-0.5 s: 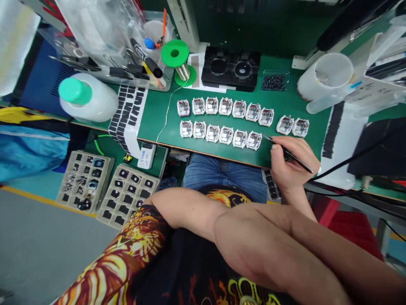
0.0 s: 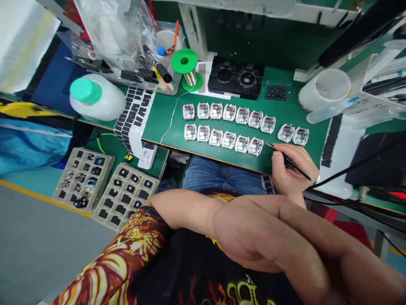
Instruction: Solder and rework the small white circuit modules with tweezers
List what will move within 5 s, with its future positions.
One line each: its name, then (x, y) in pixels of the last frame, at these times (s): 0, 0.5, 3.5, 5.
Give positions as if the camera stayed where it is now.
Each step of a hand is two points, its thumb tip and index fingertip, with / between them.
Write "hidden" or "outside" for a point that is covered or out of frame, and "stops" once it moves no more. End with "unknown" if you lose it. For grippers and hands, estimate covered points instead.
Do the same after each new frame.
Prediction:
black tweezers: (289, 162) (292, 162) (290, 123) (286, 123)
blue soldering iron: hidden hidden (340, 160) (316, 168)
right hand: (275, 151)/(274, 148) (278, 152)/(275, 148) (327, 149)/(348, 129) (300, 159)/(307, 141)

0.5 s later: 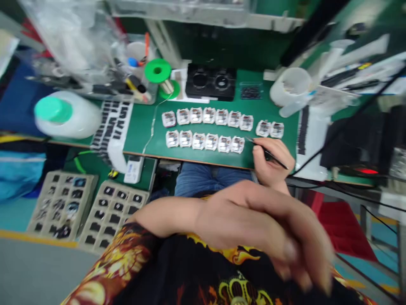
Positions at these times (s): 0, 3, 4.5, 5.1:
black tweezers: (268, 153) (262, 119) (259, 119) (260, 112)
blue soldering iron: hidden (307, 146) (289, 156) (287, 154)
white circuit module: (277, 130) (277, 130) (270, 130) (269, 130)
right hand: (255, 146)/(252, 143) (295, 137)/(309, 118) (275, 150)/(278, 133) (275, 147)/(277, 132)

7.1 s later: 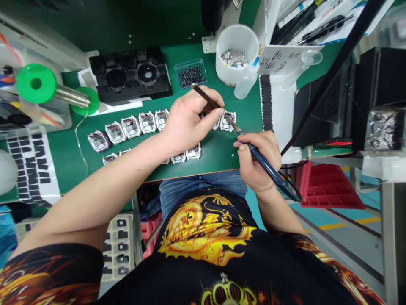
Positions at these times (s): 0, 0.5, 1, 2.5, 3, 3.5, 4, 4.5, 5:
black tweezers: (207, 98) (210, 101) (212, 100) (214, 98) (206, 92) (189, 89) (200, 90) (204, 92) (189, 86)
blue soldering iron: (261, 160) (261, 160) (260, 159) (258, 158) (266, 161) (265, 161) (266, 162) (252, 158) (243, 156)
white circuit module: (216, 124) (216, 124) (216, 124) (216, 124) (216, 124) (212, 120) (214, 132) (220, 128) (219, 128)
left hand: (224, 111)/(223, 109) (224, 113)/(224, 113) (223, 111)/(225, 113) (227, 109)/(225, 111) (231, 105)/(222, 105) (223, 104)/(214, 103) (233, 107)/(222, 107) (232, 113)/(223, 111) (232, 105)/(218, 102)
right hand: (241, 143)/(237, 141) (242, 143)/(236, 140) (240, 143)/(235, 139) (238, 142)/(233, 138) (245, 145)/(241, 140) (245, 145)/(242, 141) (247, 146)/(244, 140) (237, 151)/(236, 128) (226, 150)/(224, 126)

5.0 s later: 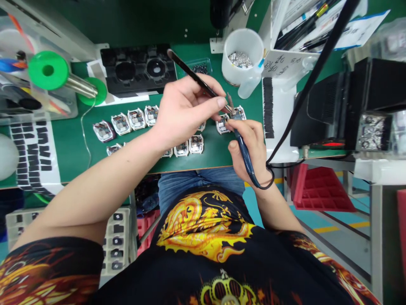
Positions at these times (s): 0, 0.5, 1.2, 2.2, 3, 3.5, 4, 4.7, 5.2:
black tweezers: (199, 81) (194, 110) (199, 113) (203, 108) stops
blue soldering iron: (244, 152) (260, 156) (263, 157) (258, 155) (256, 157) (256, 157) (258, 159) stops
left hand: (239, 101)/(224, 99) (214, 120)/(213, 119) (214, 118)/(216, 119) (217, 117)/(219, 121) (215, 118)/(219, 119) (214, 118)/(217, 119) (218, 117)/(216, 117) stops
right hand: (229, 145)/(228, 122) (241, 149)/(240, 133) (244, 145)/(240, 135) (237, 142)/(232, 137) (237, 143)/(231, 139) stops

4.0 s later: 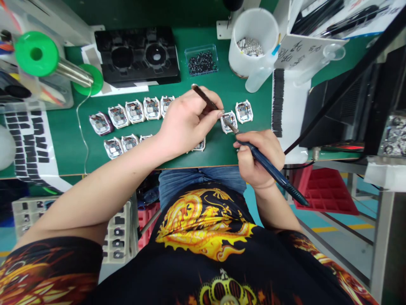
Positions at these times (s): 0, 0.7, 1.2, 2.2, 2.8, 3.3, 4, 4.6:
black tweezers: (207, 99) (205, 101) (207, 101) (153, 94) (170, 107) (175, 108) (172, 106) (175, 104)
blue soldering iron: (265, 161) (267, 162) (266, 162) (270, 163) (245, 149) stops
left hand: (223, 112)/(221, 113) (225, 114)/(223, 115) (222, 114)/(223, 115) (191, 103)/(188, 102) (192, 112)/(192, 112) stops
right hand: (243, 144)/(236, 140) (245, 144)/(238, 140) (244, 144)/(236, 140) (250, 147)/(242, 141) (221, 134)/(213, 130) (225, 135)/(218, 129) stops

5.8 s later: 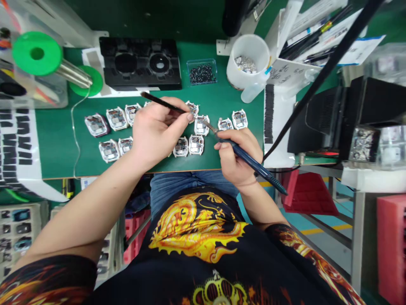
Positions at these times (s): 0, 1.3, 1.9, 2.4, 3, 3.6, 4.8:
black tweezers: (166, 104) (182, 119) (177, 113) (176, 111) (161, 105) (168, 108) (157, 113)
blue soldering iron: (244, 155) (245, 155) (240, 153) (239, 153) (244, 154) (244, 154) (222, 151)
white circuit module: (192, 110) (192, 108) (192, 108) (192, 108) (189, 111) (188, 116) (182, 124)
left hand: (192, 114)/(192, 112) (196, 121)/(197, 119) (194, 119)/(196, 117) (196, 118)/(196, 117) (187, 115)/(185, 113) (187, 119)/(187, 117) (177, 117)/(179, 117)
right hand: (224, 141)/(218, 138) (223, 141)/(216, 138) (217, 139)/(210, 137) (216, 139)/(209, 138) (224, 142)/(218, 136) (223, 141)/(217, 135) (201, 138)/(193, 136)

